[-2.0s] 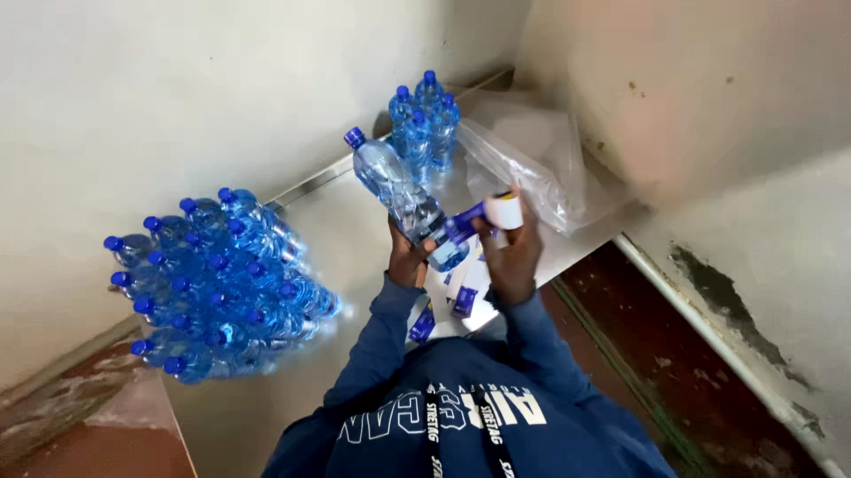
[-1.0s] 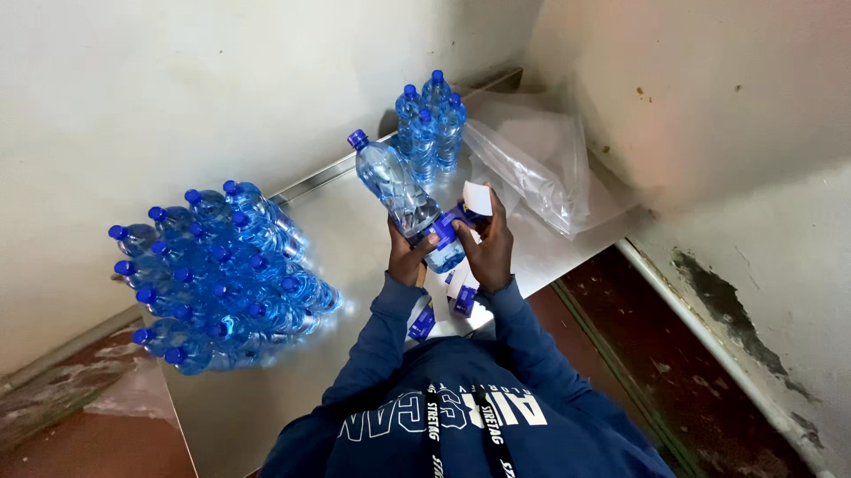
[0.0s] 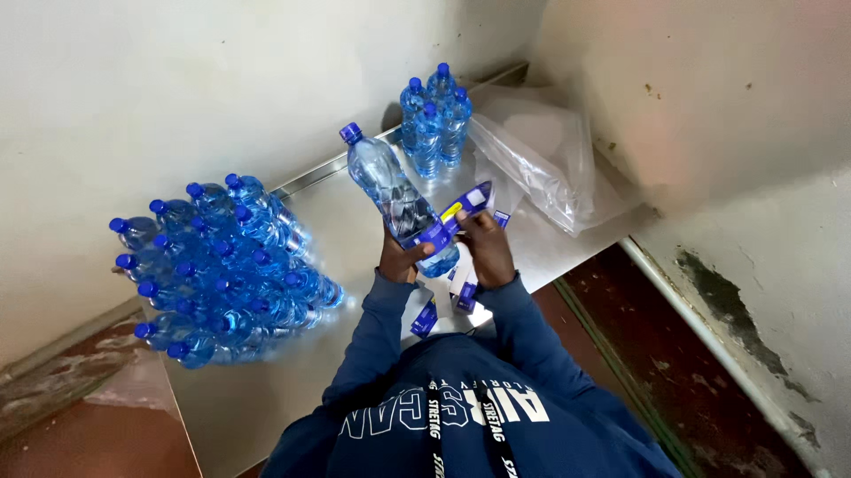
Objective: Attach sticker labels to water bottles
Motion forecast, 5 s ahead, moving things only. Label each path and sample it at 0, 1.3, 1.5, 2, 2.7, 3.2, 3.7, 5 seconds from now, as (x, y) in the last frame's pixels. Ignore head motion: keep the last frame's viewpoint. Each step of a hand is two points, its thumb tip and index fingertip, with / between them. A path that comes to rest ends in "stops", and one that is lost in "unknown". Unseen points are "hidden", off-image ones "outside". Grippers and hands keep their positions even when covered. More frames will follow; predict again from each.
clear blue water bottle: (399, 199) (390, 207) (388, 215) (395, 249) (354, 222) (308, 241) (304, 246) (304, 246)
purple sticker label: (451, 218) (428, 240) (420, 251) (424, 281) hidden hidden hidden hidden
purple sticker label: hidden hidden hidden hidden (423, 314) (421, 320) (428, 282) (451, 267)
left hand: (433, 251)/(397, 199) (423, 249)/(393, 205) (403, 237)/(392, 203) (370, 226)/(395, 212) (377, 222)/(348, 209) (318, 229)/(277, 219) (406, 247)/(399, 236) (425, 233)/(425, 230)
right hand: (458, 212)/(452, 212) (438, 214)/(434, 224) (429, 214)/(422, 215) (428, 249)/(419, 246) (415, 293)/(405, 279) (421, 325)/(416, 315) (419, 263)/(417, 262) (446, 235)/(441, 236)

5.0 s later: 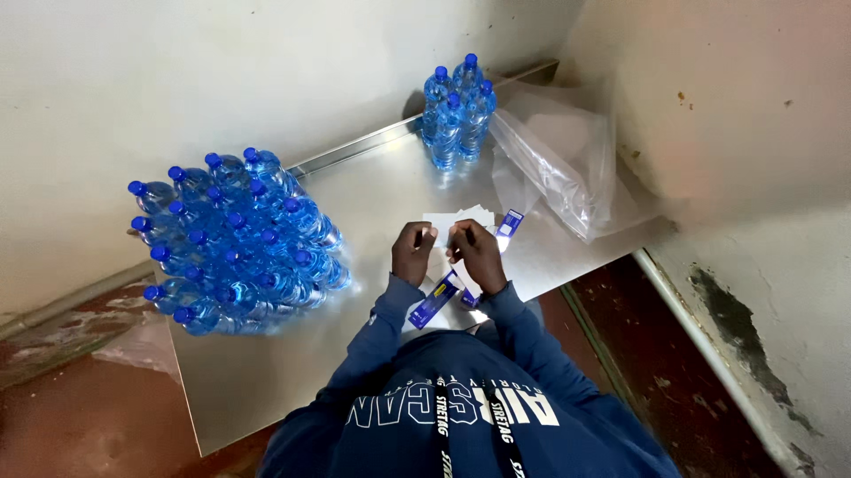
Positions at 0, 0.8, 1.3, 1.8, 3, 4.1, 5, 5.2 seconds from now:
clear blue water bottle: (448, 134) (448, 134) (448, 134) (446, 131) (411, 217) stops
purple sticker label: (455, 263) (400, 209) (457, 207) (517, 189) (432, 264) stops
white backing paper strip: hidden (467, 223) (498, 238) stops
left hand: (433, 226)/(433, 223) (377, 209)/(378, 208) (467, 202)/(455, 192) (455, 145)/(431, 130) (425, 267)/(408, 211) (427, 269)/(416, 215) (427, 272)/(408, 212) (425, 268)/(406, 213)
right hand: (453, 230)/(448, 230) (496, 212)/(492, 213) (454, 213)/(455, 196) (513, 188)/(510, 181) (437, 259)/(452, 262) (451, 267)/(464, 269) (443, 260)/(459, 271) (443, 260)/(458, 271)

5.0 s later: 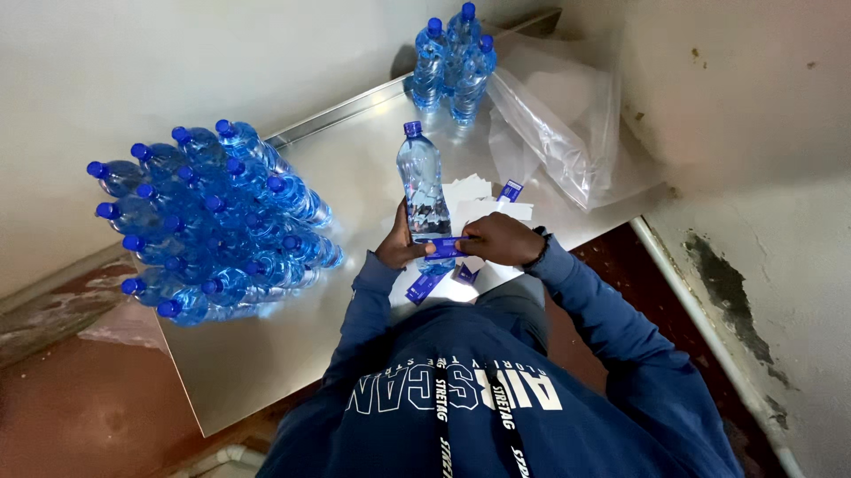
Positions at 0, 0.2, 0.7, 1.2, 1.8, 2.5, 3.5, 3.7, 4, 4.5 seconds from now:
clear blue water bottle: (425, 197) (424, 197) (429, 200) (415, 200) (387, 200) (334, 161) (294, 168) stops
purple sticker label: (445, 248) (445, 247) (450, 249) (443, 235) (432, 230) hidden hidden hidden hidden hidden
purple sticker label: hidden hidden hidden hidden (423, 285) (421, 287) (430, 249) (438, 249) (440, 243) (441, 243)
left hand: (436, 253)/(414, 190) (434, 249)/(412, 191) (438, 251)/(419, 190) (414, 229)/(405, 190) (366, 192)/(368, 167) (359, 156)/(306, 141) (439, 231)/(431, 223) (419, 222)/(420, 214) (426, 218)/(424, 207) (423, 216)/(420, 203)
right hand: (455, 243)/(471, 252) (455, 243)/(469, 252) (455, 243)/(472, 251) (482, 228)/(482, 206) (416, 250)/(434, 197) (421, 291)/(412, 274) (430, 236)/(429, 241) (443, 232)/(439, 231) (443, 219)/(440, 220) (446, 218)/(442, 218)

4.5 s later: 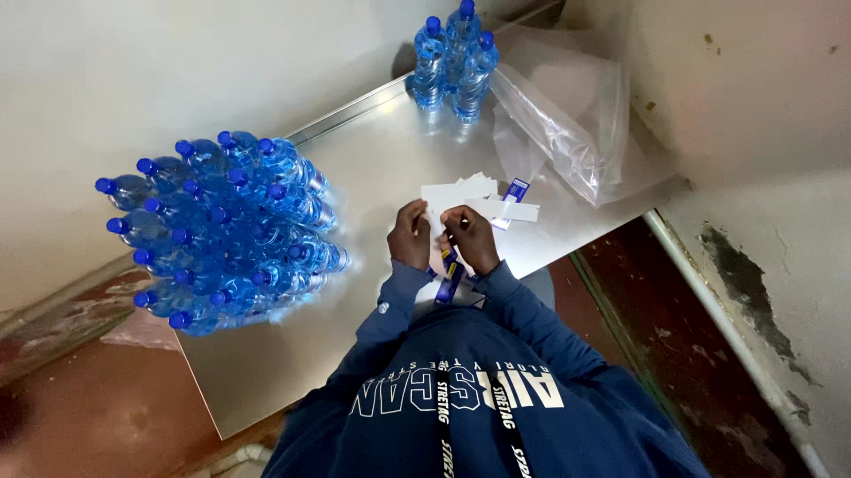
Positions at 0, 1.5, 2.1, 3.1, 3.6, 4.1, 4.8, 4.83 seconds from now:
clear blue water bottle: (429, 65) (429, 65) (429, 65) (419, 119) (430, 188) (441, 200) stops
purple sticker label: (441, 242) (445, 241) (381, 186) (510, 171) (458, 234) (458, 250) stops
left hand: (423, 214)/(420, 202) (444, 213)/(444, 208) (364, 186)/(363, 183) (434, 117)/(411, 113) (442, 232)/(419, 175) (452, 250)/(430, 180) stops
right hand: (445, 216)/(442, 216) (447, 204)/(435, 199) (499, 181)/(501, 166) (503, 160)/(498, 159) (466, 229)/(489, 236) (467, 244)/(490, 251) (473, 243)/(484, 247) (474, 243)/(485, 244)

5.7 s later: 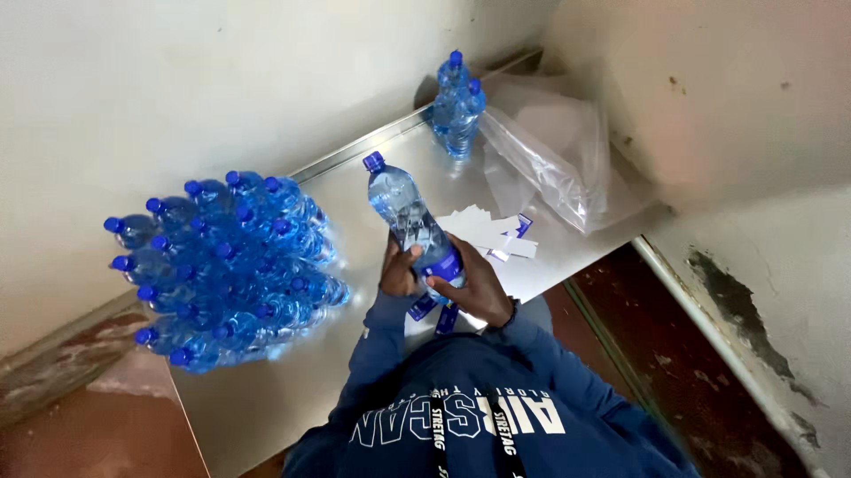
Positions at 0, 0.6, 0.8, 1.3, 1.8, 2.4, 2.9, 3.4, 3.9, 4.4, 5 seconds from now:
clear blue water bottle: (414, 223) (402, 267) (390, 268) (334, 251) (334, 262) stops
clear blue water bottle: (465, 119) (465, 119) (465, 119) (465, 119) (465, 119) (465, 119) (465, 119) (465, 119) (475, 124) (441, 196) (452, 253)
purple sticker label: (443, 268) (435, 298) (425, 291) hidden hidden hidden hidden hidden hidden hidden hidden
purple sticker label: hidden hidden hidden (421, 316) (439, 279) (448, 273) (429, 249) (403, 219) (533, 213) (518, 234) (471, 300)
white backing paper strip: hidden hidden hidden hidden hidden hidden (455, 247) (472, 224) hidden hidden hidden
left hand: (407, 233)/(416, 211) (378, 255)/(397, 227) (373, 258)/(382, 238) (352, 250)/(306, 241) (424, 257)/(412, 241) (440, 257)/(437, 250) (417, 249)/(414, 244) (399, 221)/(392, 214) (485, 144)/(453, 125) (430, 191)/(445, 192) (464, 307)/(437, 238)
right hand: (425, 284)/(442, 232) (443, 270)/(413, 293) (431, 262)/(407, 288) (424, 322)/(418, 309) (438, 261)/(441, 261) (452, 248)/(453, 247) (464, 224)/(451, 226) (467, 225)/(476, 193) (533, 205)/(537, 185) (512, 216)/(514, 230) (484, 293)/(502, 303)

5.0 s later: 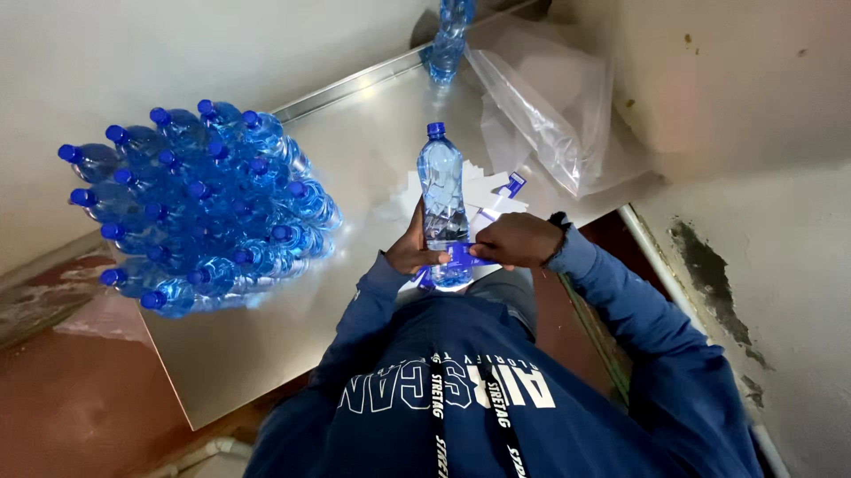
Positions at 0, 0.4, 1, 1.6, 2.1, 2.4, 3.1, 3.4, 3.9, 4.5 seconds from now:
clear blue water bottle: (444, 203) (442, 202) (444, 205) (421, 188) (428, 182) (428, 184) (438, 193) (421, 197) (405, 179) (401, 210)
purple sticker label: (459, 254) (458, 253) (459, 254) (487, 246) (462, 241) (462, 242) (453, 246) (436, 249) (439, 233) (440, 246)
left hand: (452, 260)/(428, 187) (449, 253)/(424, 186) (449, 253)/(427, 189) (438, 234)/(402, 173) (440, 244)/(405, 172) (439, 241)/(406, 174) (444, 247)/(418, 179) (423, 231)/(416, 181) (410, 209)/(402, 173) (377, 194)/(394, 161)
right hand: (473, 247)/(491, 258) (472, 248)/(484, 257) (471, 247)/(487, 256) (506, 237)/(514, 248) (482, 235)/(487, 238) (481, 233)/(481, 235) (469, 234)/(471, 228) (462, 230)/(459, 204) (423, 248)/(447, 190) (455, 213)/(415, 245)

